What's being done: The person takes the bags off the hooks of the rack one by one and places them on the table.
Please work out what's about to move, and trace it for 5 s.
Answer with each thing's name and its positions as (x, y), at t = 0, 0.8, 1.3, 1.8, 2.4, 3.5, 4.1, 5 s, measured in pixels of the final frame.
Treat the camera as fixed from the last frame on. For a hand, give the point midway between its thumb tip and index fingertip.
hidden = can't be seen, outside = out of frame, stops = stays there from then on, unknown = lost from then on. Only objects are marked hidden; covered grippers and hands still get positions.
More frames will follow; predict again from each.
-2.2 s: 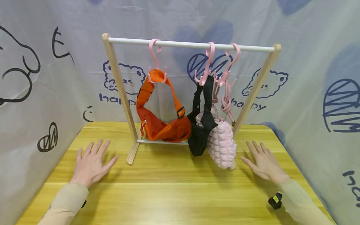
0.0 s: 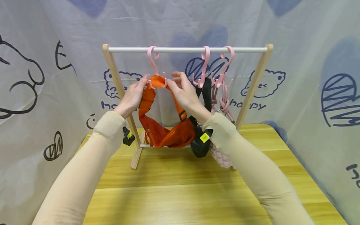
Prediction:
orange waist bag: (167, 136) (168, 144) (165, 147) (164, 146) (163, 145) (160, 144) (159, 142) (157, 139)
left hand: (149, 80) (156, 88) (153, 86) (152, 86) (154, 83) (153, 83) (153, 83) (152, 80)
right hand: (169, 79) (163, 81) (162, 83) stops

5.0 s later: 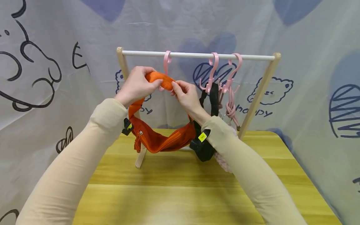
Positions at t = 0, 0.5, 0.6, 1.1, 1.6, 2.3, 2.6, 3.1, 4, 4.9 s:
orange waist bag: (164, 139) (163, 141) (162, 141) (163, 142) (168, 142) (168, 139) (168, 141) (169, 146) (175, 147) (176, 142)
left hand: (161, 82) (160, 82) (159, 83) (161, 82) (164, 82) (164, 80) (163, 83) (164, 90) (166, 84) (167, 85)

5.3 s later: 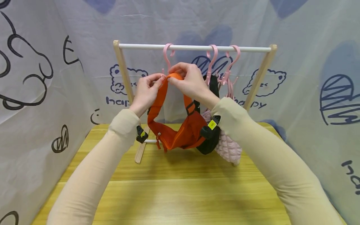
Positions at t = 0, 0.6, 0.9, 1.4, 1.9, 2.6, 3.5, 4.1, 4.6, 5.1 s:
orange waist bag: (177, 136) (176, 141) (175, 147) (175, 160) (174, 165) (173, 170) (174, 168) (174, 168) (173, 168) (170, 167)
left hand: (165, 79) (161, 79) (153, 80) (151, 102) (147, 128) (145, 149) (153, 163) (150, 165) (149, 164) (142, 159)
right hand: (169, 78) (168, 86) (169, 91) (168, 103) (167, 110) (168, 117) (173, 131) (176, 143) (177, 148) (180, 151)

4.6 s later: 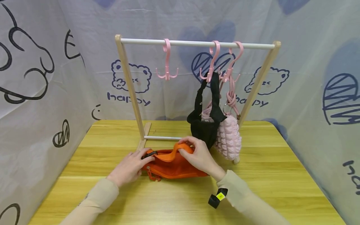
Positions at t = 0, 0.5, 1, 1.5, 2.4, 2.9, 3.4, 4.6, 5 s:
orange waist bag: (173, 165) (170, 164) (166, 175) (161, 168) (157, 167) (157, 170) (157, 168) (159, 167) (159, 165)
left hand: (149, 161) (142, 155) (132, 151) (124, 147) (123, 146) (125, 147) (125, 148) (136, 149) (137, 154)
right hand: (177, 145) (180, 149) (180, 150) (185, 150) (184, 153) (181, 153) (185, 148) (182, 137) (185, 134)

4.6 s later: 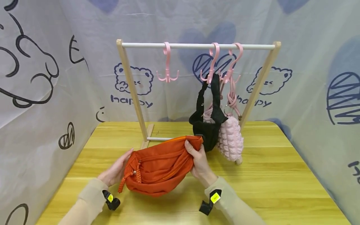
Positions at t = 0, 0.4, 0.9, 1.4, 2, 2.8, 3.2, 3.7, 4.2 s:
orange waist bag: (161, 167) (161, 166) (159, 168) (154, 165) (147, 165) (135, 171) (131, 175) stops
left hand: (139, 150) (139, 155) (138, 159) unknown
right hand: (184, 138) (186, 135) (185, 134) (185, 135) (178, 140) (167, 153) (165, 159) (163, 159) (149, 167)

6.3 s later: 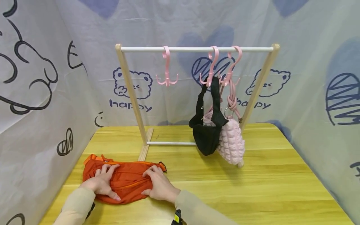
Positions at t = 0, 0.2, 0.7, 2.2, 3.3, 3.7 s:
black shoulder bag: (207, 134) (207, 134) (207, 134) (207, 134) (203, 131) (199, 130)
left hand: (123, 177) (123, 177) (123, 174) (170, 131) (194, 132) (197, 132)
right hand: (142, 181) (143, 181) (146, 179) (196, 122) (210, 110) (203, 113)

